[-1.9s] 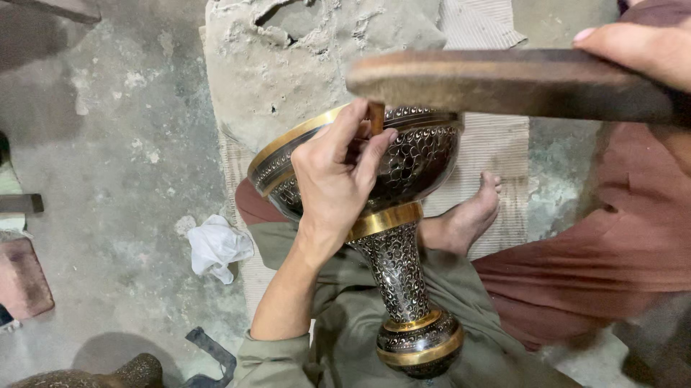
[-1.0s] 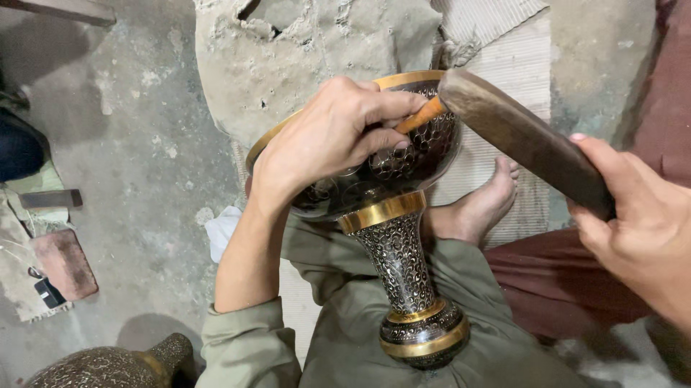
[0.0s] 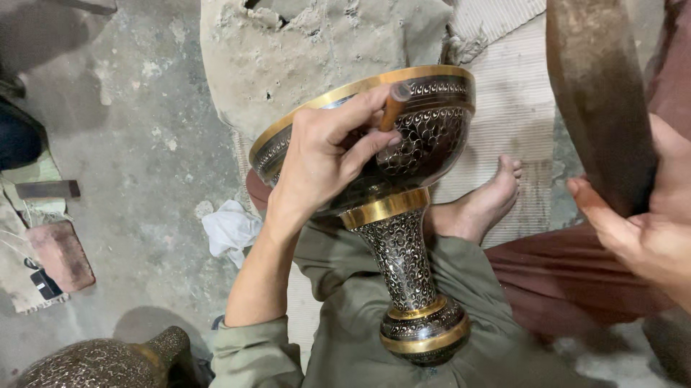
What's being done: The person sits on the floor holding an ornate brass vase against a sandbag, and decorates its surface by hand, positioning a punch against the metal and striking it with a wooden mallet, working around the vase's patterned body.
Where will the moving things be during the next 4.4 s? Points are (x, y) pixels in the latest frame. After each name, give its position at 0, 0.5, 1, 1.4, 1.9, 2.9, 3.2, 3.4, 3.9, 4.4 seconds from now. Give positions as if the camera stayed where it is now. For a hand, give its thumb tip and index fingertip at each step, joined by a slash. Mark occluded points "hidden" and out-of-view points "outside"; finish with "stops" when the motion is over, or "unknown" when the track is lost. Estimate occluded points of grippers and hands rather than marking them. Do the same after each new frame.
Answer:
dark wooden mallet stick: (599, 97) (540, 151) (559, 142) (543, 133) (527, 77) (524, 100) (555, 114) (583, 142) (530, 189) (583, 227)
orange-handled metal punch: (392, 110) (421, 122) (418, 127) (402, 130) (373, 129) (370, 124) (404, 123) (411, 127) (426, 155) (430, 178)
left hand: (395, 136)/(398, 83) (412, 145)/(431, 101) (403, 150)/(420, 108) (394, 152)/(403, 115) (376, 151)/(367, 122) (384, 138)/(370, 98) (401, 149)/(401, 120) (401, 153)/(414, 109) (408, 170)/(438, 135) (400, 188)/(443, 169)
right hand: (579, 180)/(588, 138) (597, 191)/(611, 143) (609, 190)/(621, 137) (628, 185)/(624, 120) (639, 123)/(597, 97) (605, 166)/(594, 82) (649, 188)/(620, 112) (620, 199)/(608, 139) (563, 220)/(597, 183) (527, 238)/(566, 215)

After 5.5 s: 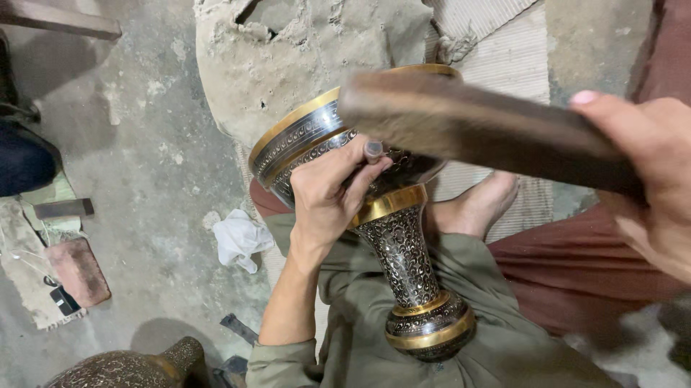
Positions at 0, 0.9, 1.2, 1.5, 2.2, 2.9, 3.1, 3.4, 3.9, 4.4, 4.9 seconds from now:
dark wooden mallet stick: (491, 131) (477, 167) (539, 133) (486, 161) (504, 162) (482, 134) (441, 157) (415, 171) (489, 119) (493, 147) (535, 161)
orange-handled metal punch: (373, 154) (340, 142) (327, 138) (381, 134) (389, 149) hidden hidden hidden (339, 151) (369, 150) (400, 148)
left hand: (381, 165)/(374, 155) (380, 175)/(373, 170) (351, 147)/(341, 132) (377, 160)/(384, 119) (383, 166)/(397, 131) (362, 164)/(356, 152) (348, 167)/(340, 165) (354, 176)/(337, 163) (361, 156)/(346, 140) (374, 162)/(368, 151) (389, 169)/(399, 136)
right hand: (620, 176)/(570, 108) (610, 202)/(561, 135) (595, 199)/(597, 131) (538, 205)/(532, 147) (569, 190)/(577, 136) (617, 155)/(570, 83) (590, 141)/(529, 96) (577, 164)/(509, 117) (604, 134)/(549, 82) (616, 172)/(570, 102) (584, 208)/(574, 150)

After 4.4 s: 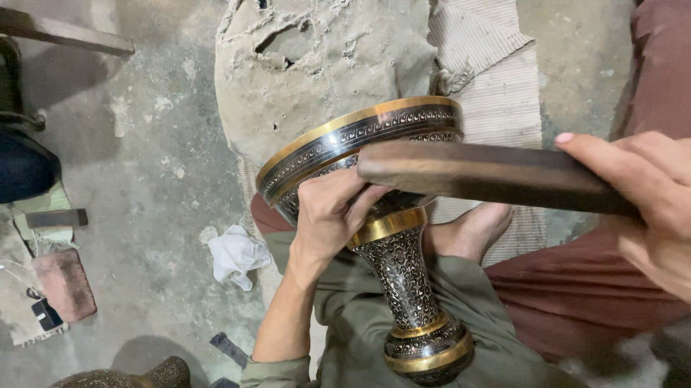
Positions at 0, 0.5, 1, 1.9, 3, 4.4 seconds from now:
dark wooden mallet stick: (497, 176) (537, 190) (510, 215) (489, 215) (574, 142) (485, 67)
orange-handled metal punch: (381, 173) (411, 173) (424, 193) (217, 169) (405, 130) (351, 126)
left hand: (385, 185)/(381, 175) (400, 192)/(411, 162) (404, 202)/(430, 186) (245, 170)/(232, 162) (393, 157)/(417, 113) (365, 146)/(346, 111)
right hand: (613, 204)/(570, 137) (583, 236)/(574, 181) (548, 244)/(561, 215) (467, 275)/(473, 256) (524, 215)/(557, 174) (573, 93)/(519, 44)

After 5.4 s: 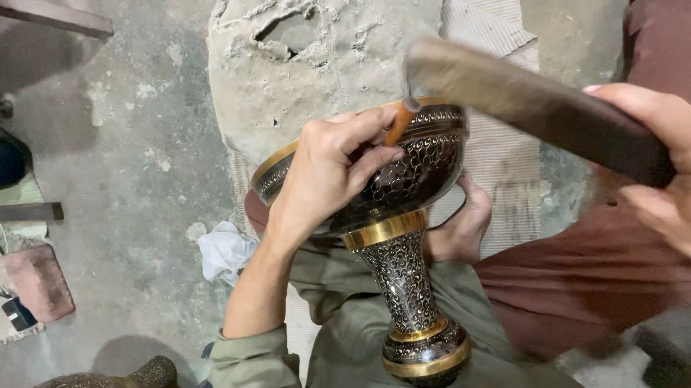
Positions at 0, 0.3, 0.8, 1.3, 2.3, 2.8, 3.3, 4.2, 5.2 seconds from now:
dark wooden mallet stick: (540, 111) (529, 171) (558, 230) (604, 199) (526, 126) (456, 139) (517, 141) (530, 190) (554, 203)
orange-handled metal punch: (399, 123) (423, 142) (433, 176) (429, 168) (368, 142) (372, 140) (376, 137) (419, 155) (420, 174)
left hand: (398, 151)/(399, 103) (407, 164)/(423, 128) (411, 192)/(442, 166) (400, 181)/(424, 160) (374, 160)/(362, 124) (354, 172)/(338, 159) (381, 164)/(372, 119) (405, 177)/(430, 137) (398, 192)/(426, 167)
right hand: (585, 165)/(583, 101) (563, 213)/(579, 164) (515, 254)/(549, 229) (530, 239)/(561, 205) (605, 137)/(570, 88) (561, 139)/(505, 75) (589, 182)/(554, 119) (570, 227)/(589, 182) (540, 241)/(557, 198)

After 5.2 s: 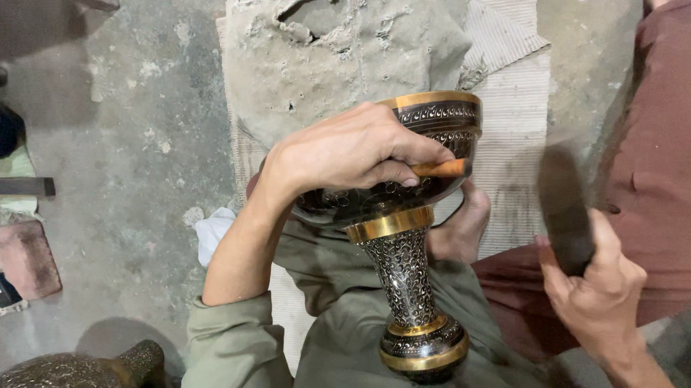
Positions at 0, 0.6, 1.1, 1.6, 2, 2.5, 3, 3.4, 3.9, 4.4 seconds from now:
dark wooden mallet stick: (565, 207) (616, 173) (559, 128) (535, 122) (480, 159) (505, 133) (462, 130) (537, 144) (607, 161) (544, 166)
orange-handled metal punch: (439, 168) (434, 155) (402, 137) (368, 151) (352, 158) (334, 166) (357, 156) (378, 147) (413, 160) (391, 157)
left hand: (415, 185)/(446, 161) (412, 174)/(436, 142) (393, 162)/(398, 121) (372, 160)/(368, 131) (367, 175)/(352, 164) (358, 165)/(333, 146) (364, 168)/(349, 171) (377, 170)/(380, 127) (394, 178)/(422, 140) (387, 175)/(395, 136)
right hand: (547, 243)/(569, 202) (580, 221)/(599, 193) (625, 160)/(600, 122) (616, 109)/(595, 81) (602, 108)/(595, 73) (602, 125)/(566, 87) (589, 119)/(569, 81) (626, 182)/(599, 129) (586, 214)/(599, 183) (613, 200)/(612, 146)

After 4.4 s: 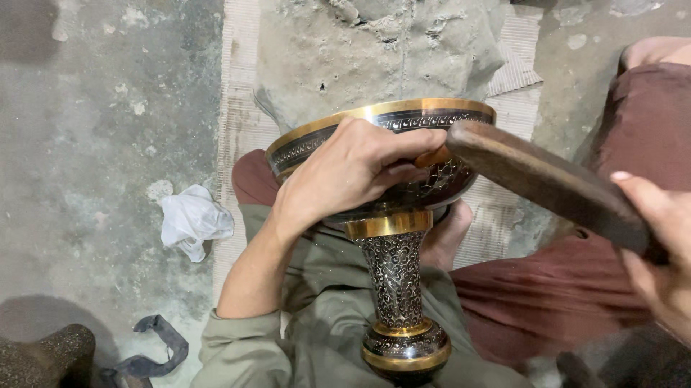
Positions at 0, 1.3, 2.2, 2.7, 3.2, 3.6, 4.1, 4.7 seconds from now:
dark wooden mallet stick: (556, 189) (504, 127) (573, 168) (626, 161) (548, 185) (552, 166) (547, 143) (480, 73)
orange-handled metal punch: (434, 155) (372, 151) (424, 134) (434, 146) (434, 154) (411, 141) (367, 135) (336, 131)
left hand: (423, 174)/(445, 135) (386, 158)/(371, 152) (414, 165)/(431, 113) (415, 169)/(448, 137) (409, 173)/(449, 144) (402, 166)/(419, 124) (379, 151)/(366, 122) (365, 137)/(327, 114)
right hand: (613, 227)/(625, 179) (609, 110)/(608, 81) (626, 220)/(626, 163) (581, 220)/(614, 177) (597, 228)/(619, 176) (627, 205)/(636, 146) (632, 163)/(615, 123) (586, 108)/(560, 57)

